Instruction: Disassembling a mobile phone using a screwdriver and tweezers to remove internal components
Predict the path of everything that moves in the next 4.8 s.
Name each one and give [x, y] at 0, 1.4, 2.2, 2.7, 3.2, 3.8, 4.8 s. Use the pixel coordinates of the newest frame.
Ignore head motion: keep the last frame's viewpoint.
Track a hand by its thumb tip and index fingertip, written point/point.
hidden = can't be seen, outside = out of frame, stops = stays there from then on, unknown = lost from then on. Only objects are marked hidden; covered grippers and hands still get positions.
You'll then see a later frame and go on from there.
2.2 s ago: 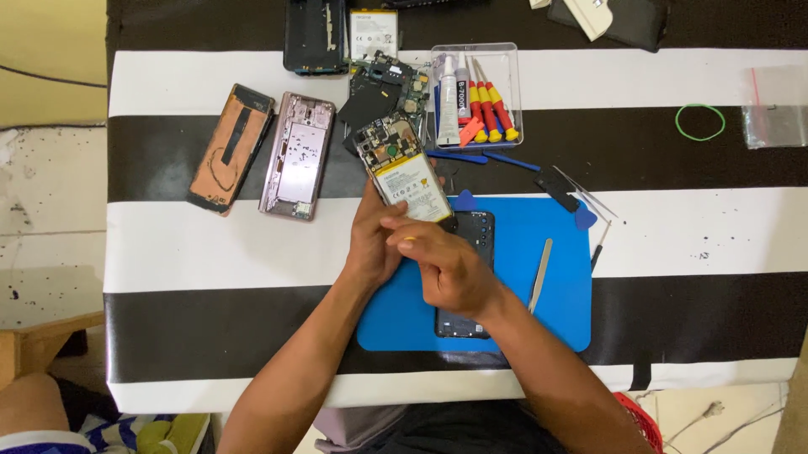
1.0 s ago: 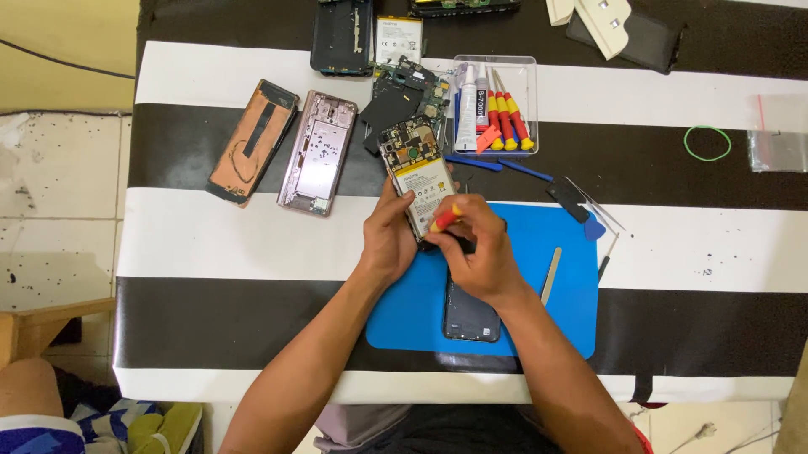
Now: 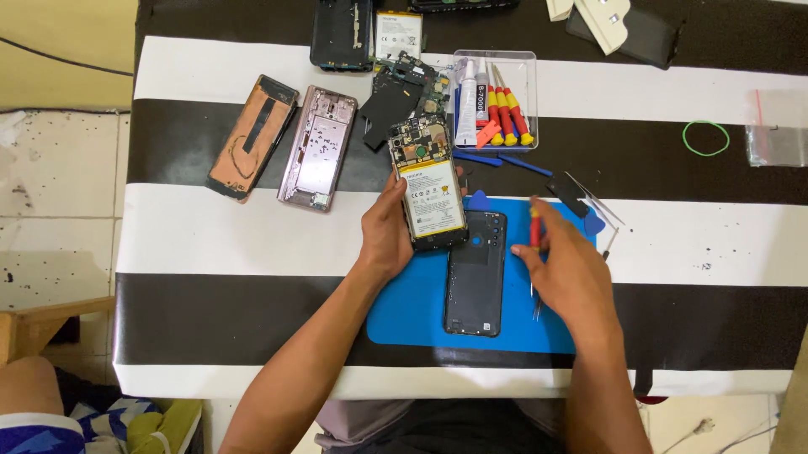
opened phone with exposed white battery: [428, 183] [429, 183] [439, 186] [445, 190] stops
red and yellow screwdriver: [535, 246] [510, 245] stops
silver metal tweezers: [538, 308] [572, 273] [456, 217] [446, 220] [441, 215] [445, 208] [450, 209]
left hand: [409, 173]/[417, 151] [410, 180]/[424, 157] [424, 186]/[436, 157] stops
right hand: [515, 251]/[535, 203] [566, 285]/[575, 282] [446, 229]/[455, 210] [437, 229]/[445, 215] [430, 225]/[438, 217] [434, 215]/[445, 208] [435, 216]/[448, 216]

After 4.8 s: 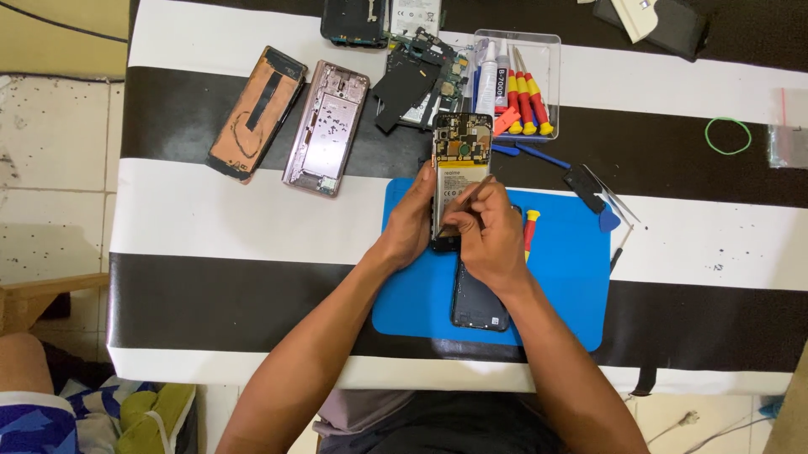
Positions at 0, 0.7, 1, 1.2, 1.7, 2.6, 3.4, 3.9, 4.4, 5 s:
silver metal tweezers: [467, 199] [536, 188] [592, 206] [599, 209] [613, 225] [606, 223] [617, 229] [614, 229] [611, 229] [622, 234]
right hand: [448, 205]/[461, 206] [512, 194]/[524, 190] [575, 203]/[591, 202] [580, 205]/[599, 202] [591, 217]/[619, 217] [566, 224]/[609, 211] [565, 228]/[621, 219] [577, 221]/[614, 218] [560, 232]/[612, 223] [571, 223]/[619, 221]

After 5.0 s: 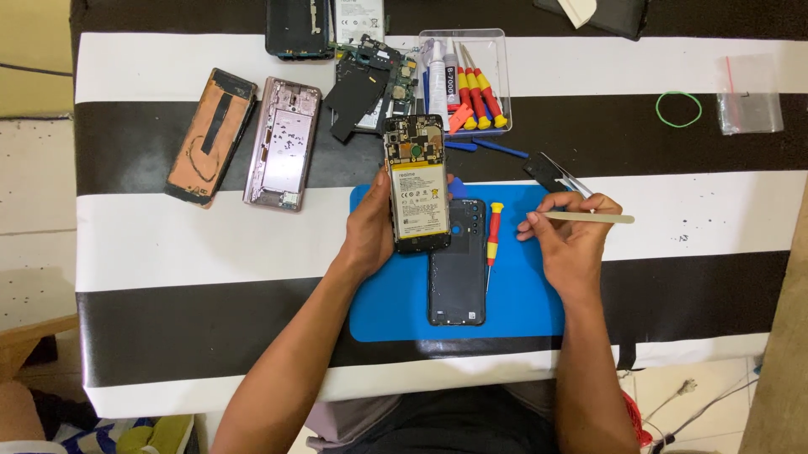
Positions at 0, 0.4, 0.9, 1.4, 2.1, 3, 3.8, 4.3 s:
opened phone with exposed white battery: [418, 184] [417, 183] [405, 178] [401, 164] [398, 164] [398, 162] [393, 153] [399, 157]
red and yellow screwdriver: [492, 245] [492, 245] [492, 245] [492, 245] [482, 241] [454, 257] [495, 219] [500, 185]
silver metal tweezers: [582, 217] [583, 217] [495, 207] [519, 254] hidden [515, 226] hidden hidden
left hand: [385, 171]/[411, 151] [385, 171]/[414, 151] [428, 210]/[406, 149] [436, 219]/[407, 149] [398, 217]/[400, 140] [434, 219]/[396, 140] [433, 213]/[378, 136] [440, 213]/[396, 142]
right hand: [535, 212]/[578, 205] [539, 212]/[558, 206] [473, 219]/[485, 202] [511, 279]/[521, 249] [484, 234]/[496, 200] [475, 253]/[489, 237] [492, 238]/[517, 178] [484, 197]/[542, 168]

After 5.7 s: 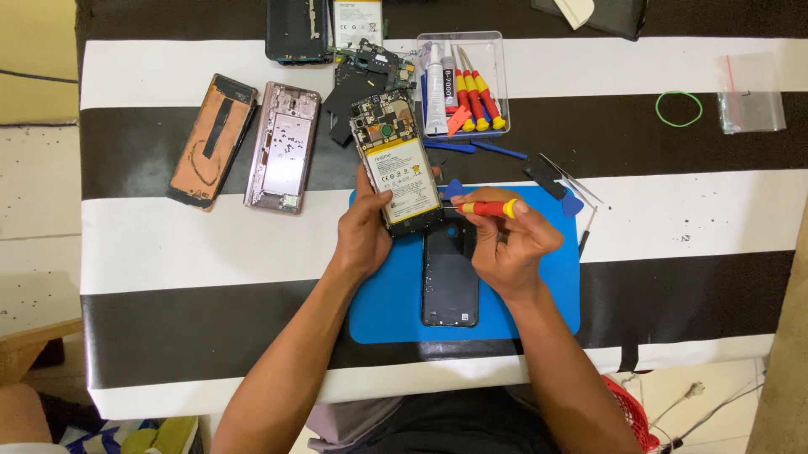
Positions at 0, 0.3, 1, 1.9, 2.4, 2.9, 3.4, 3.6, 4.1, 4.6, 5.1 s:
red and yellow screwdriver: [480, 208] [478, 211] [486, 213] [466, 226] [472, 219] [472, 216] [478, 219] [473, 217] [479, 212] [485, 208] [509, 202]
left hand: [392, 195]/[386, 146] [412, 227]/[390, 147] [424, 213]/[390, 148] [429, 213]/[397, 158] [427, 213]/[397, 158] [431, 213]/[398, 158] [435, 215]/[401, 160] [436, 215]/[399, 157] [429, 215]/[393, 156] [430, 214]/[397, 158] [435, 215]/[400, 155]
right hand: [476, 211]/[519, 200] [468, 218]/[522, 202] [480, 219]/[531, 196] [453, 229]/[484, 211] [468, 221]/[499, 205] [456, 226]/[500, 205] [467, 223]/[509, 202] [458, 225]/[493, 198] [467, 218]/[516, 193] [476, 216]/[522, 187] [495, 208]/[564, 177]

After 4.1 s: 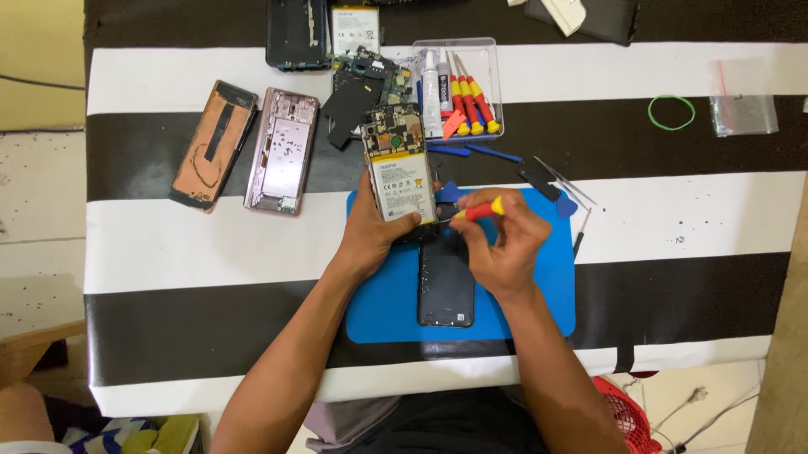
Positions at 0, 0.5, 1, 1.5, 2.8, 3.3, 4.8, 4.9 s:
opened phone with exposed white battery: [400, 174] [402, 175] [399, 174] [393, 169] [368, 163] [377, 167] stops
red and yellow screwdriver: [472, 213] [478, 209] [502, 203] [500, 207] [477, 235] [468, 224] stops
right hand: [461, 219]/[508, 194] [470, 217]/[513, 188] [488, 209]/[554, 179] [484, 215]/[556, 186] [466, 231]/[488, 246] [481, 225]/[487, 214] [473, 218]/[482, 201] [478, 224]/[479, 208]

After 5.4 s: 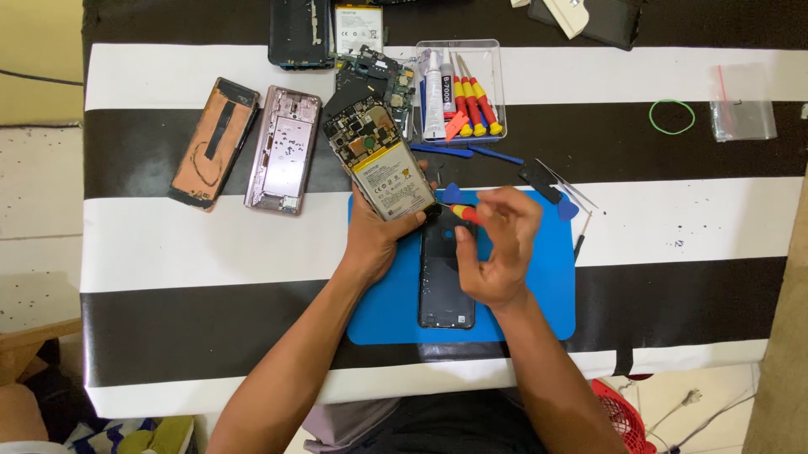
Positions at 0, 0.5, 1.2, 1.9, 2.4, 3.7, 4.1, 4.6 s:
opened phone with exposed white battery: [383, 166] [385, 168] [382, 167] [373, 166] [382, 171] [397, 184] [422, 203] [434, 210]
red and yellow screwdriver: [465, 213] [466, 218] [467, 217] [462, 224] [492, 224] [475, 231] [476, 250] [481, 266]
left hand: [426, 216]/[385, 156] [426, 219]/[388, 159] [428, 217]/[389, 159] [420, 207]/[387, 157] [424, 215]/[396, 167] [441, 225]/[431, 179] [439, 248]/[428, 196] [425, 236]/[423, 187]
right hand: [464, 221]/[481, 203] [471, 222]/[475, 216] [468, 222]/[475, 222] [449, 242]/[456, 240] [495, 227]/[517, 225] [450, 220]/[454, 223] [460, 250]/[455, 252] [458, 270]/[451, 271]

